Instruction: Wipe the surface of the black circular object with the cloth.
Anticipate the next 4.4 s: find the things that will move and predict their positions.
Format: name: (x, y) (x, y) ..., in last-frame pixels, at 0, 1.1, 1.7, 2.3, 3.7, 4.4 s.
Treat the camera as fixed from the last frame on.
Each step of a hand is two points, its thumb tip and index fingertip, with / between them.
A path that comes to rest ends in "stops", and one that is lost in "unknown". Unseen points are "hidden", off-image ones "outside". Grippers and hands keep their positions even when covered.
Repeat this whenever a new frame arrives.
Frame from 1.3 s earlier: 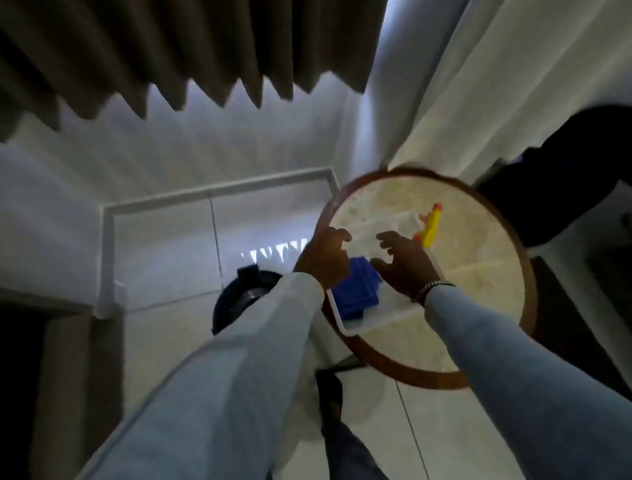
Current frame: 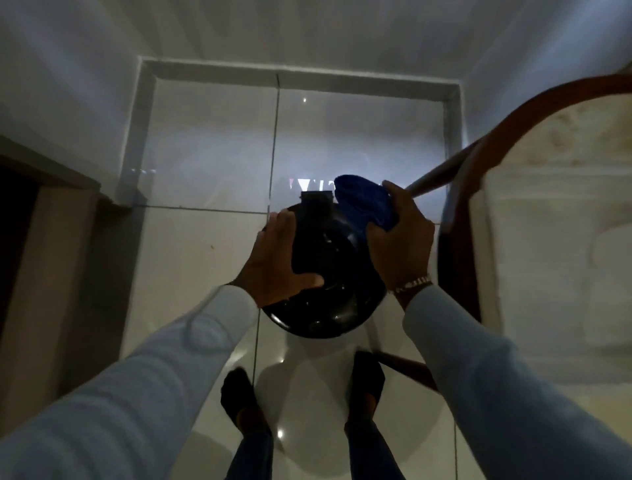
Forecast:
blue cloth: (363, 201) (329, 248) (332, 282) (318, 285) (292, 247) (297, 273)
left hand: (327, 277)/(301, 209) (311, 306)/(299, 227) (310, 307)/(299, 227) (312, 303)/(298, 227) (313, 271)/(309, 235) (315, 296)/(314, 259)
right hand: (371, 217)/(385, 183) (318, 262)/(330, 234) (321, 300)/(332, 273) (308, 301)/(319, 273) (342, 248)/(350, 225) (343, 248)/(350, 227)

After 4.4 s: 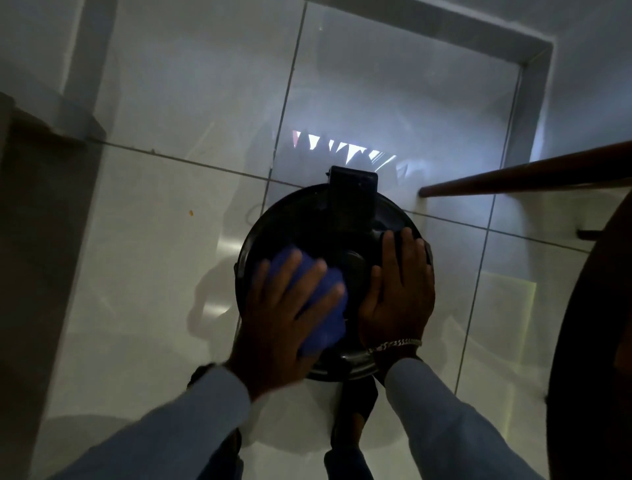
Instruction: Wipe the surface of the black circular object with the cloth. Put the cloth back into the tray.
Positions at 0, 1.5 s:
blue cloth: (307, 300) outside
left hand: (328, 333)/(335, 280) (535, 444)/(516, 376)
right hand: (377, 267)/(393, 235) outside

